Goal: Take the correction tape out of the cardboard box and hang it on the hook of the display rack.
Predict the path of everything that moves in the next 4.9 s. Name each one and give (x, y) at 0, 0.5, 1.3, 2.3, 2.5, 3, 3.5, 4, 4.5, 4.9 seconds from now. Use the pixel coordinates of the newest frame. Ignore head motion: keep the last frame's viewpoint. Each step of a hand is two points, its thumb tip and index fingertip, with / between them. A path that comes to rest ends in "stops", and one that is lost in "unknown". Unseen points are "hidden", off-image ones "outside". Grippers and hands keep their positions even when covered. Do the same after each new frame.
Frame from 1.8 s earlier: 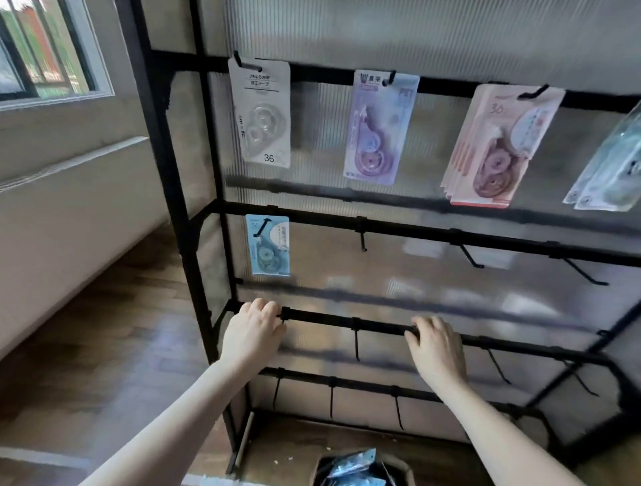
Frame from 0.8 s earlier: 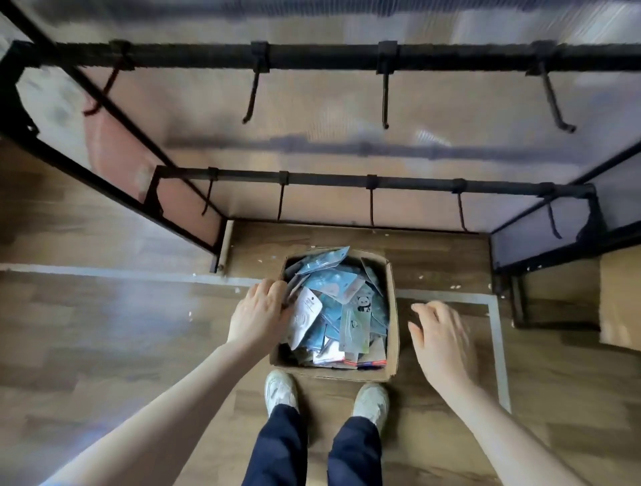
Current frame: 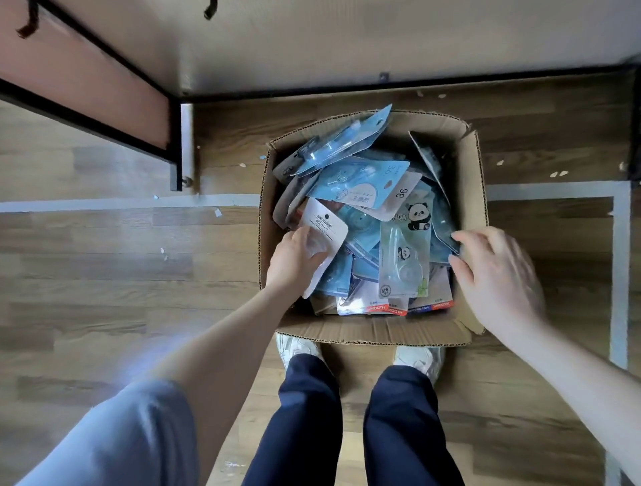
white correction tape pack: (320, 241) (313, 263) (309, 266) (158, 111) hidden hidden hidden hidden hidden hidden
light blue correction tape pack: (359, 182) (359, 182) (371, 179) (434, 60) outside hidden hidden hidden hidden hidden
left hand: (323, 253)/(308, 231) (338, 265)/(287, 247) (326, 268)/(300, 253) (258, 147)/(229, 126) (194, 68)/(159, 39) unknown
right hand: (458, 261)/(461, 238) (417, 210)/(426, 199) (396, 199)/(400, 186) outside outside unknown

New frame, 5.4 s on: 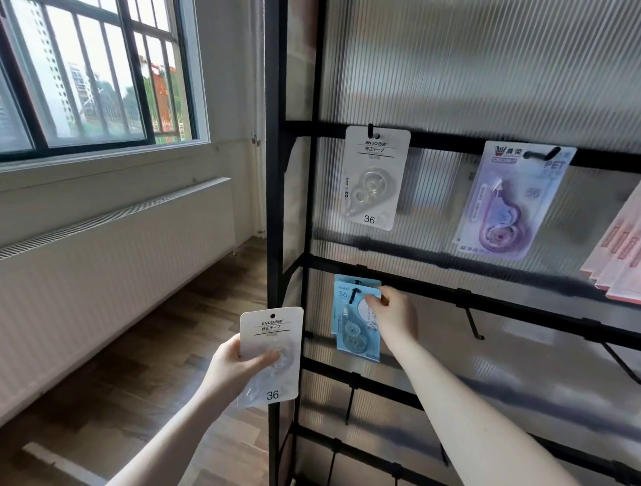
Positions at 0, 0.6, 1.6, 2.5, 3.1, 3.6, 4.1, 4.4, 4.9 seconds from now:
white correction tape pack: (270, 356) (288, 341) (366, 188) (369, 188) (367, 184) (370, 183) (370, 183) (370, 183) hidden
left hand: (279, 355)/(271, 340) (296, 339)/(288, 323) (371, 175)/(363, 157) (377, 176)/(362, 169) (361, 195)/(339, 186) (370, 275)/(343, 241) (483, 387)/(446, 340) (525, 469)/(479, 411) outside
right hand: (369, 293)/(368, 298) (406, 287)/(405, 285) (425, 285)/(423, 275) (435, 289)/(433, 280) (453, 295)/(452, 283) (491, 332)/(495, 319) (623, 424)/(619, 399) outside outside

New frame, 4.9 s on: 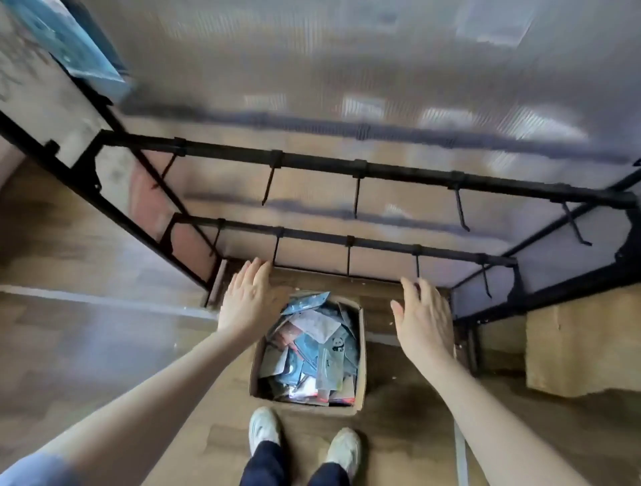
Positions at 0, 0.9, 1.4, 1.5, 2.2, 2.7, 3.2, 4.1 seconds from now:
red, white and navy correction tape pack: (273, 361) (273, 361) (273, 361) (273, 361) (284, 364) (285, 363) (287, 365) (283, 343)
white correction tape pack: (316, 325) (316, 325) (316, 325) (316, 325) (316, 325) (316, 325) (311, 322) (324, 342)
left hand: (286, 291)/(265, 257) (281, 365)/(271, 344) (277, 375)/(274, 353) (276, 376)/(274, 353) (276, 380)/(279, 370) (282, 375)/(286, 367) (276, 370)/(282, 365) (277, 342)/(278, 340)
right hand: (394, 304)/(405, 283) (349, 354)/(357, 342) (339, 346)/(345, 333) (337, 346)/(344, 334) (332, 342)/(339, 330) (329, 331)/(337, 322) (315, 323)/(326, 317) (322, 349)/(340, 327)

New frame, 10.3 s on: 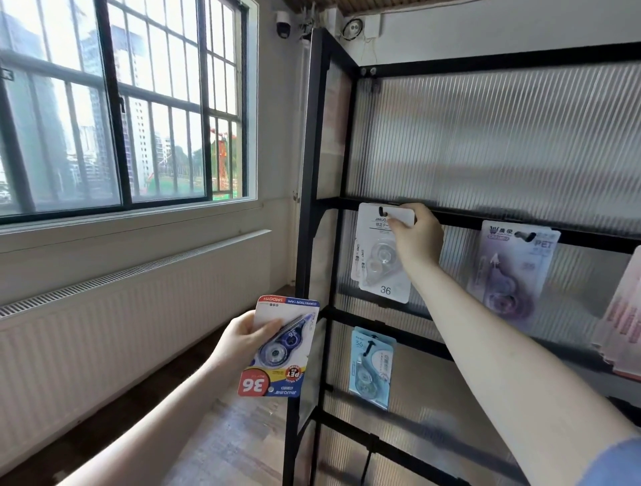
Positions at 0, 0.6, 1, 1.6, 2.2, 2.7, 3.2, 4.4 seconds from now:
red, white and navy correction tape pack: (278, 347) (365, 359) (493, 395) (602, 418) (563, 419) (518, 455) (481, 444) (483, 414)
left hand: (282, 321)/(284, 321) (367, 329)/(365, 329) (492, 360)/(489, 358) (605, 379)/(593, 374) (496, 407)/(497, 414) (429, 434)/(434, 439) (404, 439)/(409, 446) (400, 435)/(397, 433)
right hand: (393, 214)/(398, 209) (500, 289)/(498, 275) (563, 396)/(558, 379) (600, 483)/(603, 463) (614, 424)/(620, 423) (515, 396)/(510, 396) (481, 389)/(469, 388) (490, 378)/(474, 371)

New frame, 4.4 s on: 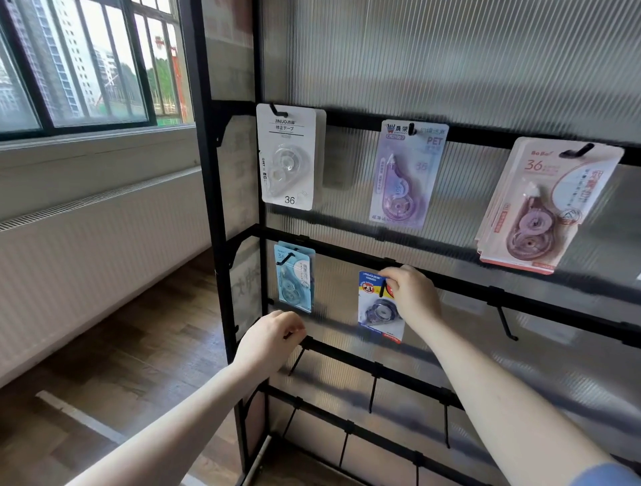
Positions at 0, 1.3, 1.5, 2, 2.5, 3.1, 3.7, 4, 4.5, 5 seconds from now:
left hand: (303, 327)/(302, 326) (405, 368)/(396, 362) (437, 397)/(425, 393) (410, 464)/(401, 445) outside outside outside outside outside outside
right hand: (391, 277)/(380, 273) (524, 350)/(512, 328) (572, 386)/(561, 358) outside/(522, 476) outside outside outside outside outside outside

